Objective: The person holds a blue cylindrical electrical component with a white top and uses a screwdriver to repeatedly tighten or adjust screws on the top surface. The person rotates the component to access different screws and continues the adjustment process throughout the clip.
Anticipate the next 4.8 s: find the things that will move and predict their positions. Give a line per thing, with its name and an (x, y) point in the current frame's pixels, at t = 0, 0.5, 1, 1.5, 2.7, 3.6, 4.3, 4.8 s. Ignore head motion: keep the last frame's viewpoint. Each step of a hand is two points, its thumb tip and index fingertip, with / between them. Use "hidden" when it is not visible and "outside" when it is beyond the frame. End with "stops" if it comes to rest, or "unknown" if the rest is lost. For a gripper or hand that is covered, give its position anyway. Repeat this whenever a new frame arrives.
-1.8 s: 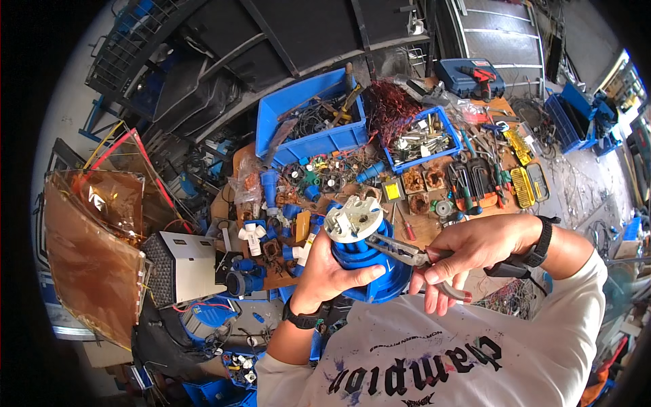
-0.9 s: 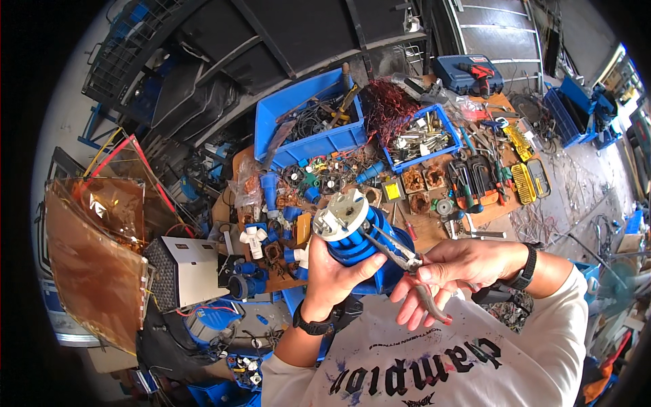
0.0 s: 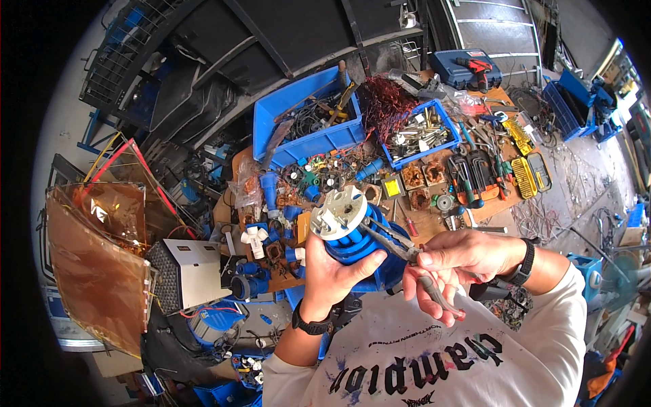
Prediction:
blue cylindrical connector with white top: (358, 245) (361, 250) (355, 252) (346, 252) (328, 261) (314, 257) (288, 305) (289, 298)
needle-nose pliers: (409, 253) (411, 248) (406, 261) (409, 260) (371, 277) (402, 232) (391, 239) (386, 231)
left hand: (384, 254)/(349, 204) (379, 264)/(359, 207) (377, 264)/(354, 211) (374, 270)/(338, 217) (354, 282)/(318, 216) (328, 262)/(303, 230) (287, 303)/(269, 295) (291, 297)/(275, 289)
right hand: (420, 253)/(410, 297) (412, 261)/(411, 287) (413, 275)/(411, 297) (414, 287)/(417, 291) (380, 296)/(409, 292) (399, 245)/(410, 249) (388, 250)/(397, 244) (403, 237)/(408, 228)

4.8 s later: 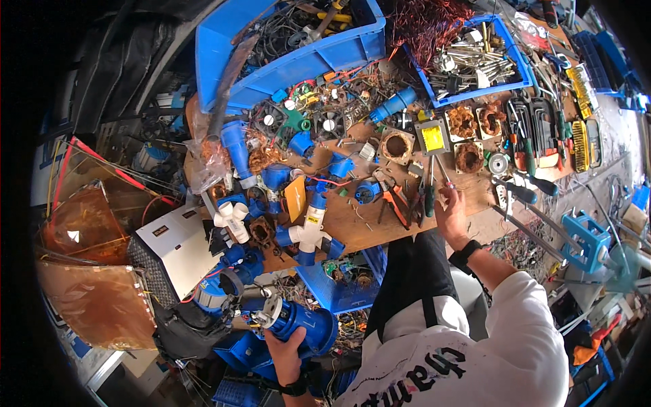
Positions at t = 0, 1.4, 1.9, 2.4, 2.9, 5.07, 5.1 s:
blue cylindrical connector with white top: (297, 324) (306, 323) (300, 323) (306, 331) (302, 329) outside outside
red-handled screwdriver: (448, 184) (453, 239) (444, 199) (439, 184) stops
left hand: (301, 328)/(275, 308) (316, 336)/(280, 300) (312, 335)/(276, 308) (316, 339)/(280, 314) (313, 339)/(279, 312) outside outside/(303, 405)
right hand: (436, 202)/(443, 189) (453, 240)/(443, 228) (440, 207)/(443, 200) (429, 209)/(428, 188) (431, 197)/(441, 184) outside outside

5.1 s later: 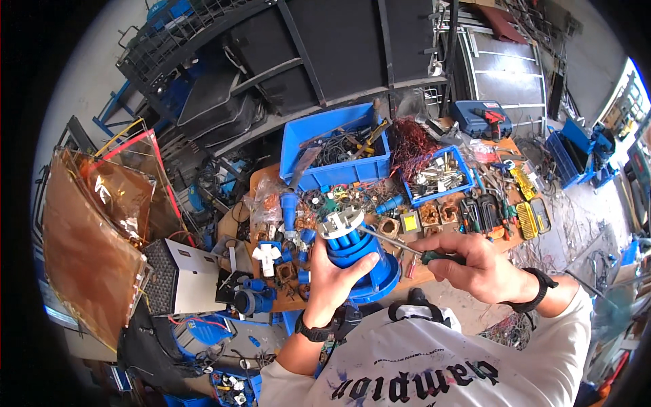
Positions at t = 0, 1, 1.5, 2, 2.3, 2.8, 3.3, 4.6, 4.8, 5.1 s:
blue cylindrical connector with white top: (357, 256) (375, 263) (376, 272) (371, 275) (364, 272) (357, 266) (362, 270) (360, 271) (343, 268) (341, 269)
green-handled screwdriver: (423, 255) (451, 244) (452, 254) (436, 268) (419, 266) (401, 268) (410, 257) (395, 247) (381, 258) (382, 267)
left hand: (375, 256)/(349, 225) (379, 259)/(375, 234) (379, 272)/(374, 239) (385, 281)/(358, 239) (381, 270)/(356, 238) (366, 265)/(342, 235) (374, 271)/(352, 238) (368, 271)/(350, 242) (345, 271)/(342, 240) (347, 270)/(333, 234)
right hand: (431, 269)/(416, 251) (465, 252)/(444, 242) (464, 258)/(439, 247) (448, 275)/(425, 256) (428, 277)/(416, 260) (406, 279)/(390, 263) (421, 267)/(408, 252) (407, 258)/(398, 245) (392, 273)/(378, 252) (394, 282)/(379, 257)

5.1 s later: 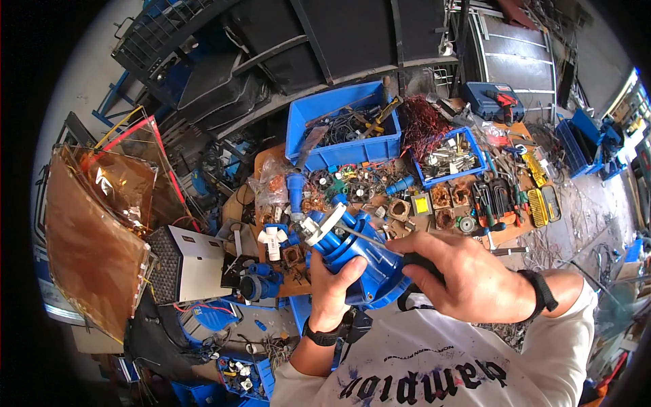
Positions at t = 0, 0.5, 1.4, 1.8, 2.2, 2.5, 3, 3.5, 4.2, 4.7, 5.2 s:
blue cylindrical connector with white top: (355, 256) (351, 258) (349, 280) (363, 292) (360, 295) (354, 292) (356, 293) (354, 299) (341, 303) (341, 299) (348, 294)
green-handled screwdriver: (404, 257) (403, 269) (434, 284) (455, 290) (435, 289) (427, 276) (434, 270) (435, 257) (419, 245) (411, 246) (404, 240)
left hand: (363, 259)/(346, 218) (362, 267)/(338, 221) (374, 299)/(334, 238) (380, 318)/(353, 256) (369, 312)/(345, 255) (355, 308)/(346, 254) (357, 306)/(353, 253) (354, 317)/(358, 255) (332, 319)/(354, 260) (341, 314)/(348, 257) (345, 306)/(351, 256)
right hand: (415, 273)/(399, 245) (409, 289)/(397, 258) (448, 303)/(430, 281) (461, 312)/(440, 287) (443, 305)/(421, 282) (431, 294)/(412, 274) (444, 290)/(424, 265) (442, 271)/(412, 248) (428, 265)/(405, 247) (424, 268)/(402, 250) (413, 259)/(397, 244)

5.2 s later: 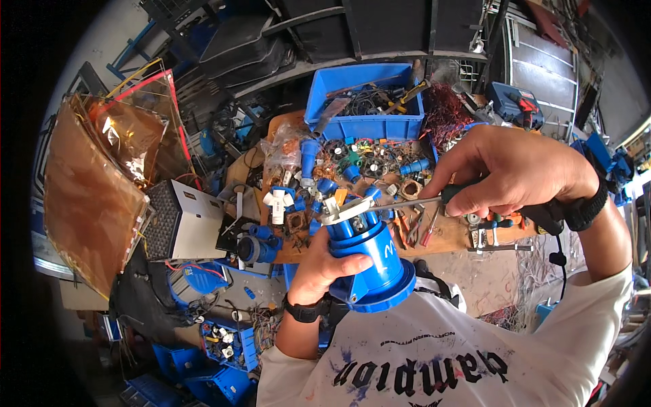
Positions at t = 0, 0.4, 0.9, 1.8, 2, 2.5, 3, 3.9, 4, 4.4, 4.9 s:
blue cylindrical connector with white top: (367, 254) (363, 245) (365, 243) (372, 250) (372, 252) (361, 245) (357, 244) (356, 227) (356, 222) (344, 211) (340, 206)
green-handled screwdriver: (442, 196) (432, 192) (452, 202) (474, 216) (464, 225) (427, 252) (455, 239) (464, 235) (430, 248) (409, 246) (394, 245)
left hand: (367, 265)/(372, 218) (367, 249)/(366, 209) (366, 249)/(365, 203) (362, 250)/(366, 198) (362, 244)/(368, 203) (348, 229)/(345, 195) (370, 239)/(347, 196) (386, 225)/(350, 191) (384, 218)/(344, 186) (369, 205)/(325, 179) (364, 202)/(319, 175)
right hand: (452, 215)/(433, 202) (443, 207)/(422, 195) (461, 220)/(435, 198) (490, 239)/(459, 217) (471, 251)/(445, 225) (428, 271)/(414, 241) (478, 266)/(449, 234) (461, 270)/(443, 228) (436, 275)/(418, 237) (414, 271)/(399, 232) (402, 270)/(387, 230)

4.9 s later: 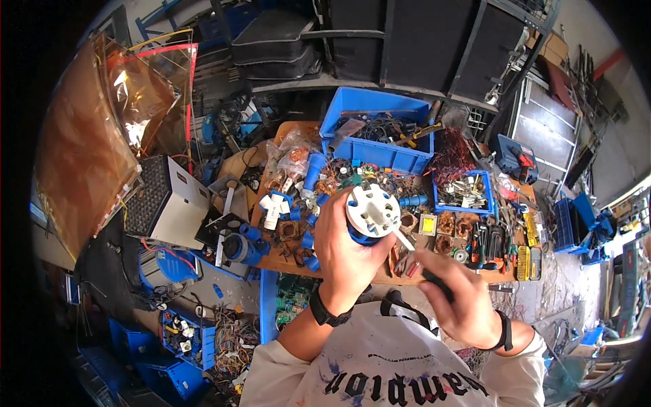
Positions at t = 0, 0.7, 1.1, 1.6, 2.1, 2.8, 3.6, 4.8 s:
blue cylindrical connector with white top: (370, 224) (363, 221) (357, 219) (353, 221) (322, 220) (293, 234) (340, 256) (373, 264)
green-handled screwdriver: (423, 267) (423, 274) (417, 284) (419, 286) (436, 280) (430, 277) (425, 274) (455, 286)
left hand: (392, 224)/(359, 190) (386, 220)/(349, 187) (380, 220)/(343, 187) (376, 221)/(340, 189) (345, 228)/(315, 206) (290, 213)/(253, 199) (328, 229)/(332, 209) (394, 272)/(378, 225)
right hand: (423, 291)/(422, 252) (413, 294)/(411, 254) (411, 305)/(408, 263) (412, 305)/(417, 258) (419, 326)/(415, 264) unknown

